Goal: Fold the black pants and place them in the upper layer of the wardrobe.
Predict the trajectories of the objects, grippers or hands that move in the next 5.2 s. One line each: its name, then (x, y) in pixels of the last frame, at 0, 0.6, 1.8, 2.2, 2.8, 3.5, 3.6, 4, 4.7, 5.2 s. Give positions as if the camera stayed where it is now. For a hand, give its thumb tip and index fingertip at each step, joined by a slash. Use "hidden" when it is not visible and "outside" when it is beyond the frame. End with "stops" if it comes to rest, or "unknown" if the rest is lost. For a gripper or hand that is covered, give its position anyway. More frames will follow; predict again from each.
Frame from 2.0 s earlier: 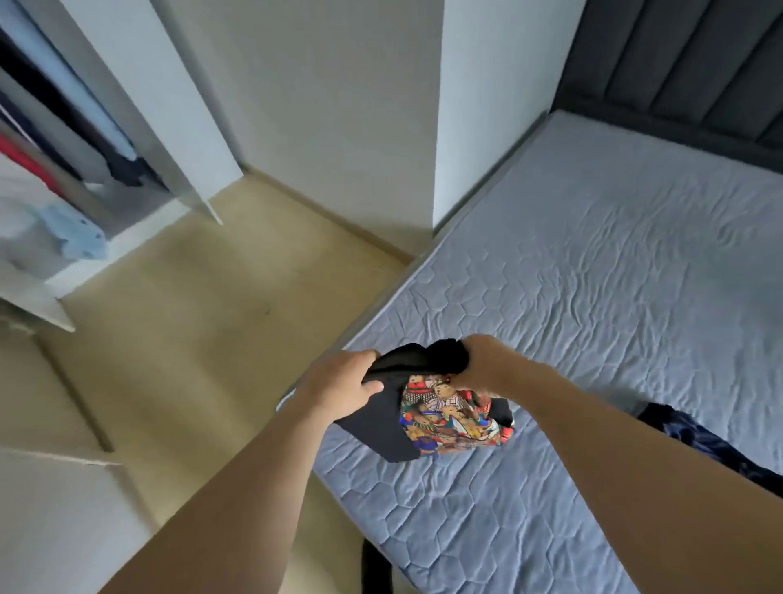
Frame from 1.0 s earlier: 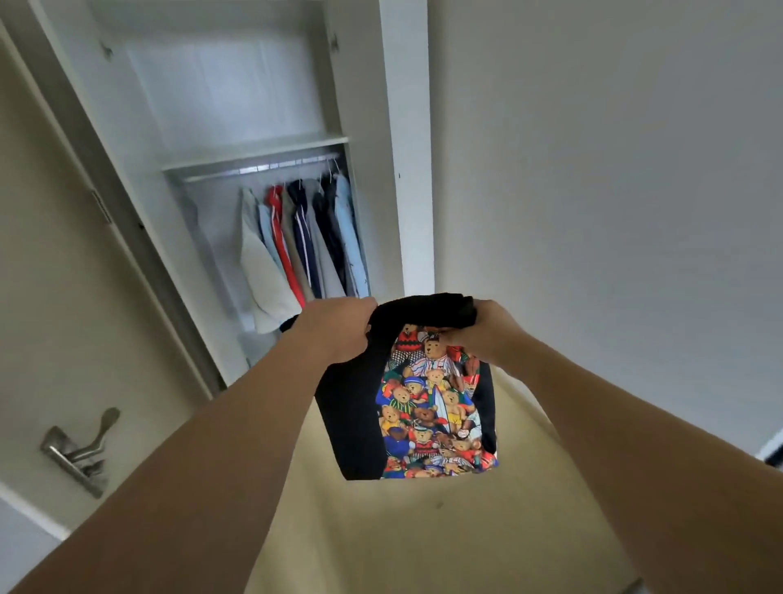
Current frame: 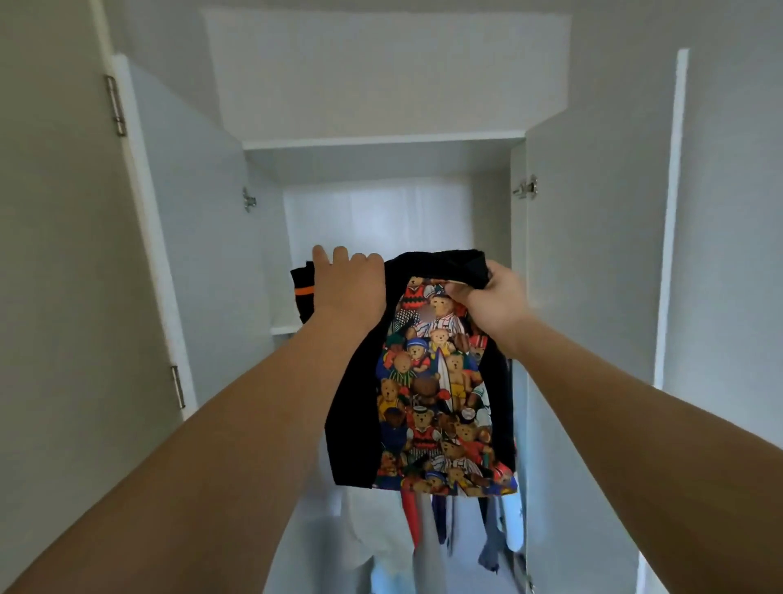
black pants with teddy bear print: (416, 374) (350, 274) (328, 303) (322, 304) (321, 300) (327, 282) (329, 282) (321, 283) hidden hidden
left hand: (366, 286)/(365, 273) (319, 221)/(318, 212) (329, 282)/(314, 283) (322, 285)/(309, 284) (320, 283)/(309, 282) (324, 274)/(316, 272) (328, 272)/(320, 268) (389, 272)/(385, 264) (550, 334)/(552, 329) outside
right hand: (446, 285)/(449, 270) (363, 225)/(367, 219) (344, 274)/(344, 277) (342, 280)/(346, 278) (339, 280)/(344, 277) (344, 273)/(348, 273) (355, 273)/(359, 272) (427, 275)/(432, 266) (596, 367)/(604, 348) outside

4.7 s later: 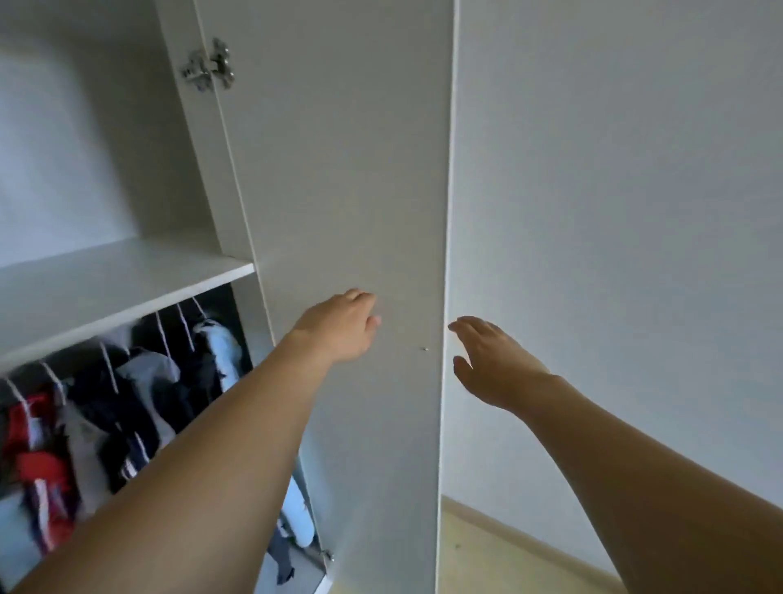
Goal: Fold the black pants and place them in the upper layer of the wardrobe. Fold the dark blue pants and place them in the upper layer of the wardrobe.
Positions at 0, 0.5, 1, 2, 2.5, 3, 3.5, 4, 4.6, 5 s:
left hand: (372, 315)/(365, 306) (736, 452)/(703, 444) outside unknown
right hand: (460, 350)/(450, 318) outside unknown

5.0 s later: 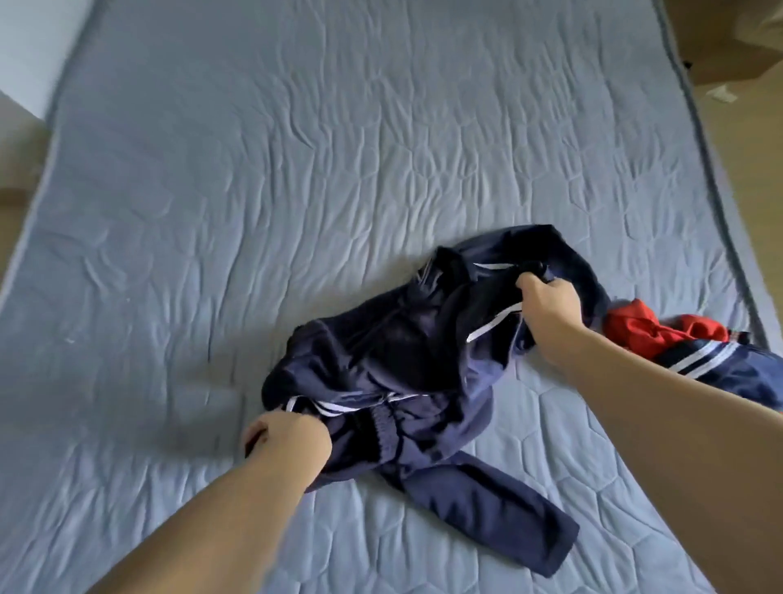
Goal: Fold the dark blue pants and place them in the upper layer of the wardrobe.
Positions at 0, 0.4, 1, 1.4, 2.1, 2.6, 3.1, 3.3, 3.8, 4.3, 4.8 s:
navy pants with white stripes: (410, 337) (368, 377) (305, 332) (333, 334) (242, 347) hidden hidden hidden hidden hidden hidden
navy pants with white stripes: (416, 435) (349, 461) stops
left hand: (297, 464)/(308, 437) (311, 441)/(314, 386) (206, 349)/(210, 354) (222, 432)/(268, 375) (50, 326)/(58, 378) unknown
right hand: (524, 280)/(521, 296) (396, 376)/(391, 321) (362, 291)/(347, 250) (291, 472)/(285, 422) (278, 302)/(284, 308) unknown

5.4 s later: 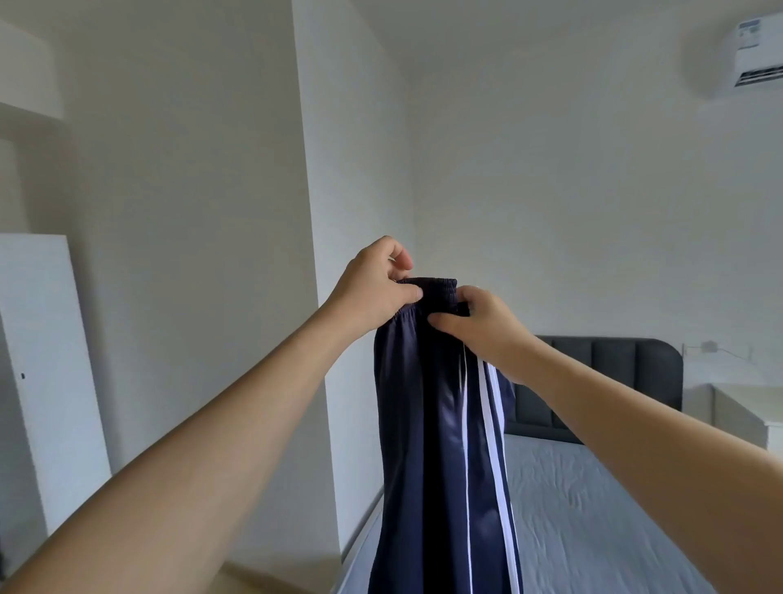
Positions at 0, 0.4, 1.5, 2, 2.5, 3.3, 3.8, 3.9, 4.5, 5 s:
navy pants with white stripes: (443, 441) (451, 442) (451, 437) (421, 458) (418, 511) outside outside outside outside outside
left hand: (418, 292)/(409, 269) (396, 315)/(396, 327) (420, 296)/(423, 292) (412, 353)/(408, 328) (401, 520)/(414, 506) outside outside outside outside outside
right hand: (426, 317)/(434, 311) (475, 332)/(440, 323) (459, 313)/(464, 328) (445, 312)/(449, 320) (380, 357)/(407, 334) (509, 493)/(518, 491) outside outside outside outside

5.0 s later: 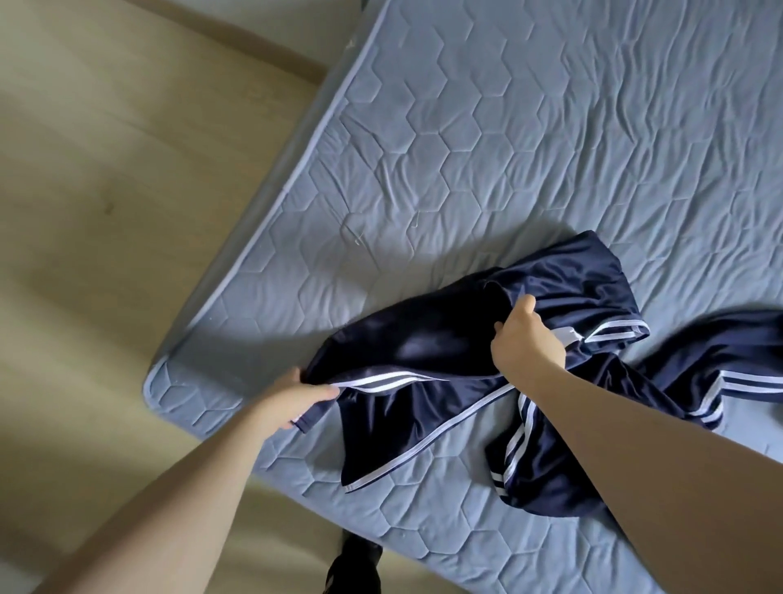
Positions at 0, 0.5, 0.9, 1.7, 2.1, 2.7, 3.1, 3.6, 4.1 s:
navy pants with white stripes: (453, 349) (465, 348) (461, 349) (451, 337) (448, 341) (450, 343) (446, 330) (418, 339) (413, 348)
left hand: (338, 388)/(323, 387) (359, 425)/(368, 430) (360, 408)/(368, 408) (357, 379)/(366, 338) (363, 436)/(379, 426) (313, 371)/(305, 377) (287, 369)/(272, 371) (321, 356)/(282, 370) (290, 395)/(273, 392)
right hand: (504, 323)/(522, 312) (512, 324)/(529, 306) (506, 335)/(521, 316) (497, 328)/(514, 312) (496, 333)/(512, 312) (487, 311)/(508, 304) (358, 334)/(383, 323) (416, 374)/(420, 377) (399, 382)/(397, 386)

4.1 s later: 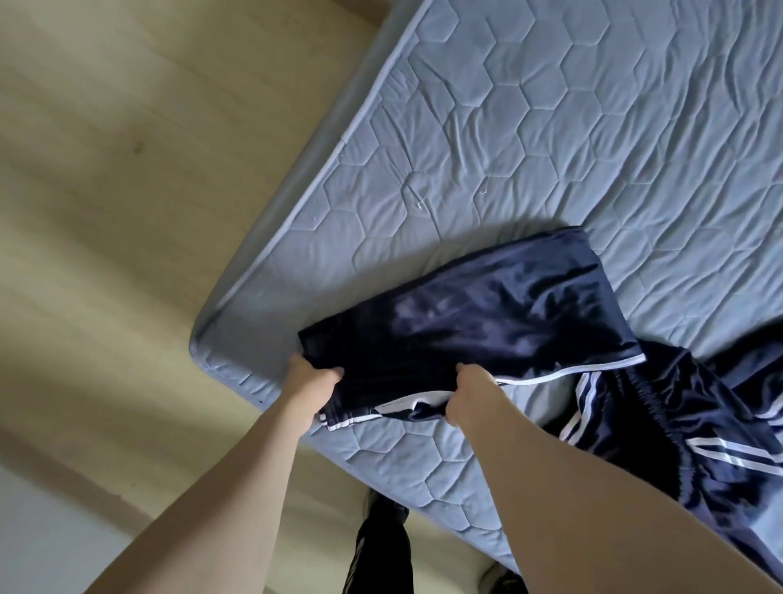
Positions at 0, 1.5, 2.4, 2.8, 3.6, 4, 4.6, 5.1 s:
navy pants with white stripes: (477, 325) (558, 410) (581, 340) (570, 330) (552, 342) outside hidden hidden
left hand: (344, 362)/(324, 357) (470, 432)/(508, 437) (588, 268)/(551, 296) (564, 293)/(536, 280) (595, 279)/(571, 283) outside unknown
right hand: (457, 358)/(456, 362) (548, 498)/(532, 470) (564, 380)/(613, 347) (625, 332)/(619, 330) (600, 322)/(597, 337) outside unknown

